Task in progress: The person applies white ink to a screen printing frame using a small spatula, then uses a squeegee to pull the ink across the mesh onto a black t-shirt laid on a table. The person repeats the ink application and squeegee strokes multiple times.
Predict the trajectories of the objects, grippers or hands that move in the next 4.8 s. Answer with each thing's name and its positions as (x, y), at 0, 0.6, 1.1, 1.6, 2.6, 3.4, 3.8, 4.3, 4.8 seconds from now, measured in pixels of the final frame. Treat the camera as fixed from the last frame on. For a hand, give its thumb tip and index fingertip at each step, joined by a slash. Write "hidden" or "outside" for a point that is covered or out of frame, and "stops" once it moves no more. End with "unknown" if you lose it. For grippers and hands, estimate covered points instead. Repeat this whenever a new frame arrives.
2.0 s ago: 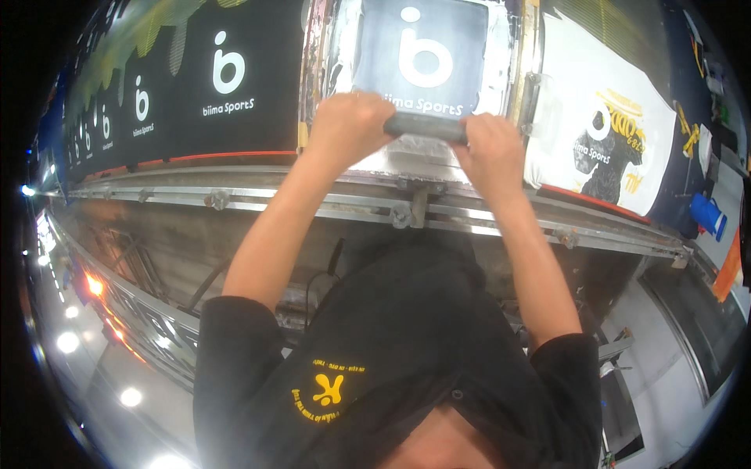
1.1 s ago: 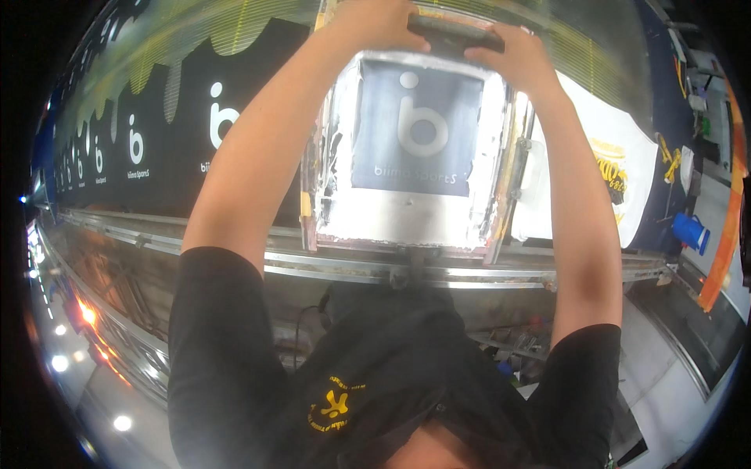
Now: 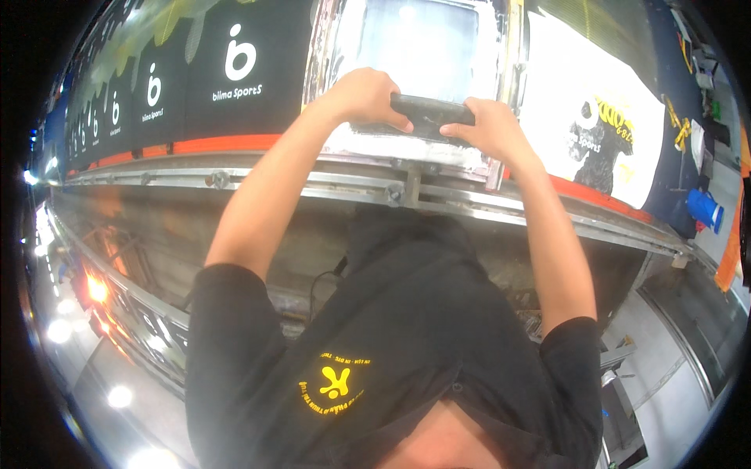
dark gray squeegee: (429, 115) outside (389, 137) (222, 121) outside (194, 128) (180, 127) (219, 4) (194, 113)
screen printing frame: (418, 59) (418, 59) (408, 67) (260, 55) (242, 70) stops
left hand: (406, 135)/(383, 111) outside (343, 141)/(359, 125) (204, 137)/(205, 119) (210, 12)/(207, 4) (183, 140)/(183, 126) (176, 133)/(168, 124) (208, 17)/(207, 10) (189, 124)/(179, 117)
right hand: (443, 132)/(470, 126) (508, 45)/(510, 55) (524, 42)/(524, 50) (319, 28)/(334, 27) (250, 14)/(267, 4) (207, 137)/(199, 125) (192, 128)/(189, 110) (223, 9)/outside (199, 122)/(208, 109)

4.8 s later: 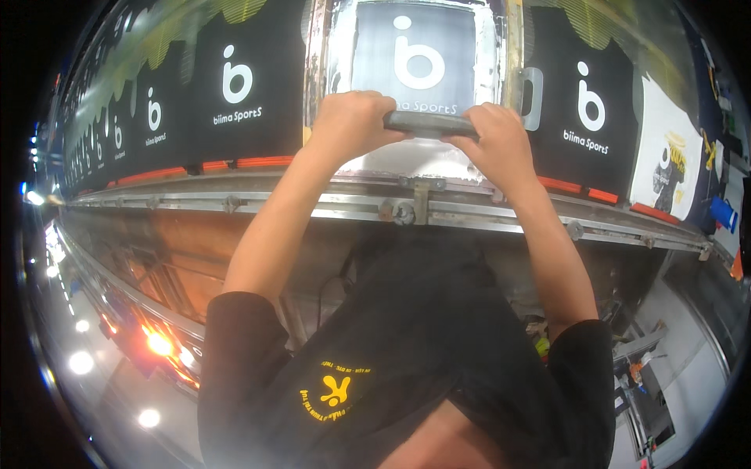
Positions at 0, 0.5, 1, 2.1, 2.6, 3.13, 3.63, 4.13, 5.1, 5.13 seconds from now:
dark gray squeegee: (427, 123) (418, 67) outside (197, 149) (210, 22) (213, 31) (205, 161) (201, 50) (211, 141) (211, 139)
screen printing frame: (417, 64) (417, 64) (417, 64) (233, 82) (246, 88) stops
left hand: (406, 136)/(380, 120) (397, 81)/(375, 62) (391, 9)/outside (183, 158)/(181, 145) (199, 38)/(196, 31) (203, 43)/(197, 37) (196, 181)/(193, 162) (194, 66)/(190, 55) (203, 155)/(201, 140) (202, 155)/(201, 138)
right hand: (446, 141)/(469, 128) (525, 59)/(525, 72) (514, 50)/(515, 58) (259, 56)/(273, 55) (272, 52)/(289, 51) (221, 38)/(231, 25) (223, 176)/(212, 161) (203, 54)/(219, 36) (217, 148)/(234, 135) (215, 148)/(234, 134)

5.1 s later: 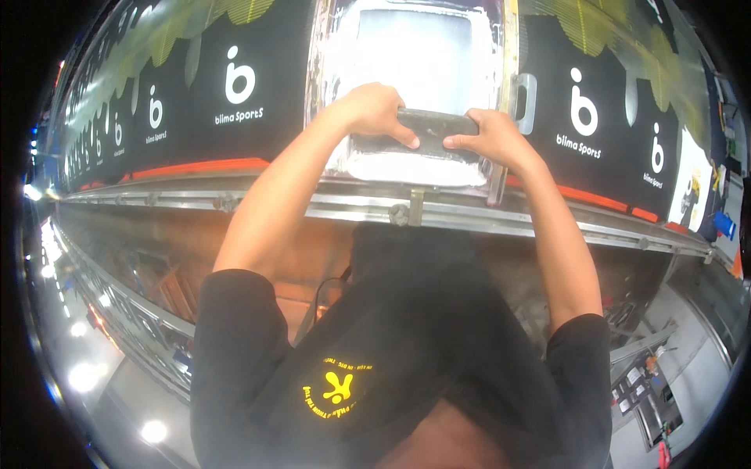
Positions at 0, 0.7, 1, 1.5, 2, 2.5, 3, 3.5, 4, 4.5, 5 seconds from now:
dark gray squeegee: (429, 129) (413, 9) (391, 170) (304, 149) (325, 49) outside (331, 105) (332, 109) outside (334, 87) (341, 61)
screen printing frame: (415, 73) (415, 73) (406, 85) (321, 66) (333, 58) (302, 44) stops
left hand: (413, 146)/(393, 121) (398, 20)/(384, 8) (352, 183)/(366, 163) (280, 162)/(280, 141) (306, 60)/(289, 53) outside (304, 111)/(302, 104) (315, 123)/(296, 110) (325, 4)/outside (322, 107)/(300, 93) (320, 73)/(317, 56)
right hand: (448, 143)/(470, 134) (514, 60)/(513, 65) (519, 63)/(516, 64) (425, 43)/(432, 40) (432, 43)/(445, 41) outside (364, 108)/(363, 96) (362, 116)/(371, 97) outside (351, 99)/(380, 87) (429, 21)/(433, 33)

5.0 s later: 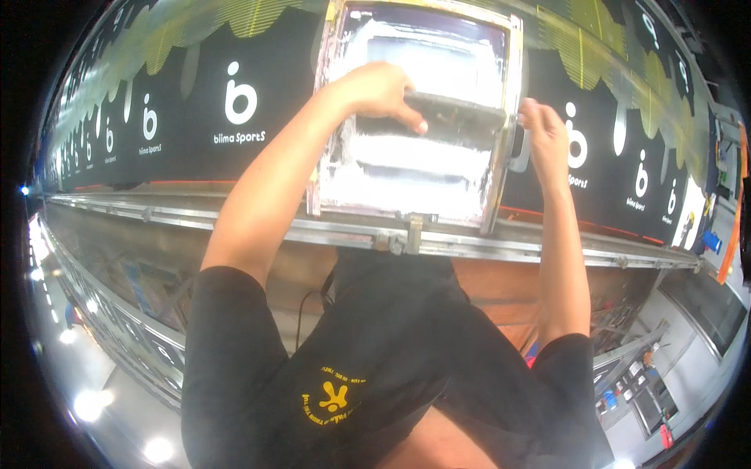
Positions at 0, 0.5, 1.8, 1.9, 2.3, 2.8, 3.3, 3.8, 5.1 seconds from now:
dark gray squeegee: (437, 120) (444, 55) (262, 102) (265, 65) (286, 17) (286, 90) (281, 211) (302, 22) (304, 53)
screen printing frame: (419, 110) (419, 110) (272, 96) (274, 92) (259, 102) stops
left hand: (418, 130)/(405, 103) (432, 67)/(409, 50) (243, 113)/(237, 102) (251, 75)/(240, 65) (267, 30)/(264, 13) (276, 100)/(262, 91) (260, 224)/(262, 205) (284, 36)/(279, 23) (289, 69)/(291, 47)
right hand: (526, 103)/(520, 109) (529, 111)/(524, 115) (362, 79)/(377, 80) (361, 78)/(377, 80) (338, 41)/(371, 31) (298, 94)/(312, 84) (313, 221)/(304, 208) (312, 31)/(337, 19) (428, 95)/(437, 106)

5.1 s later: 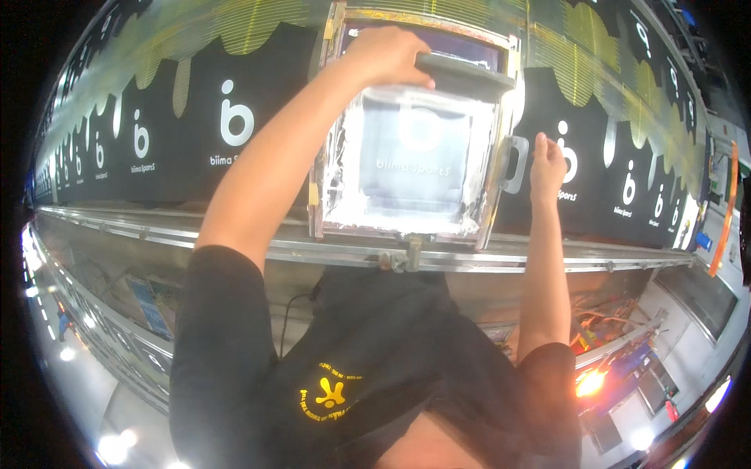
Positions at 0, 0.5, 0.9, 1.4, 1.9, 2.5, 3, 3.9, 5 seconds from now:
dark gray squeegee: (446, 73) (423, 163) (385, 212) (262, 191) (287, 44) (275, 134) (275, 226) (273, 174) (288, 54)
screen printing frame: (418, 129) (422, 128) (371, 136) (248, 118) (242, 126) stops
left hand: (431, 87)/(421, 59) (394, 171)/(408, 155) (354, 222)/(366, 204) (235, 200)/(239, 185) (265, 60)/(256, 41) (260, 141)/(248, 135) (259, 236)/(250, 219) (260, 185)/(245, 171) (276, 67)/(271, 53)
right hand: (541, 134)/(539, 140) (528, 115)/(523, 119) (506, 102)/(500, 103) (357, 96)/(367, 97) (368, 87)/(394, 85) (295, 136)/(303, 129) (303, 237)/(300, 225) (288, 185)/(301, 169) (380, 108)/(389, 115)

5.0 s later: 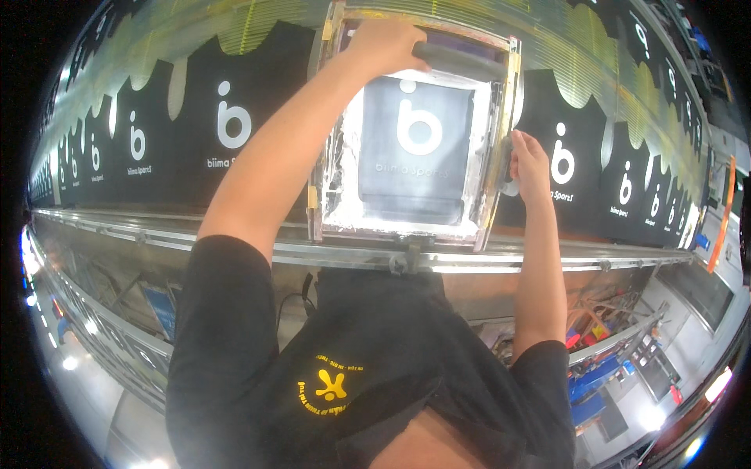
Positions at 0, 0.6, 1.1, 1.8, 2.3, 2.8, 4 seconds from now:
dark gray squeegee: (441, 57) (413, 220) (276, 207) (283, 46) (314, 132) (634, 262) (669, 237)
screen printing frame: (417, 129) (416, 142) (279, 131) (294, 125) stops
left hand: (428, 68)/(416, 49) (382, 229)/(395, 214) (256, 218)/(256, 203) (263, 60)/(253, 49) (297, 139)/(282, 128) (624, 269)/(628, 258) (666, 245)/(662, 235)
right hand: (516, 132)/(511, 136) (538, 114)/(530, 115) (382, 110)/(386, 110) (337, 65)/(370, 51) (330, 141)/(347, 130) (639, 265)/(645, 261) (669, 244)/(671, 238)

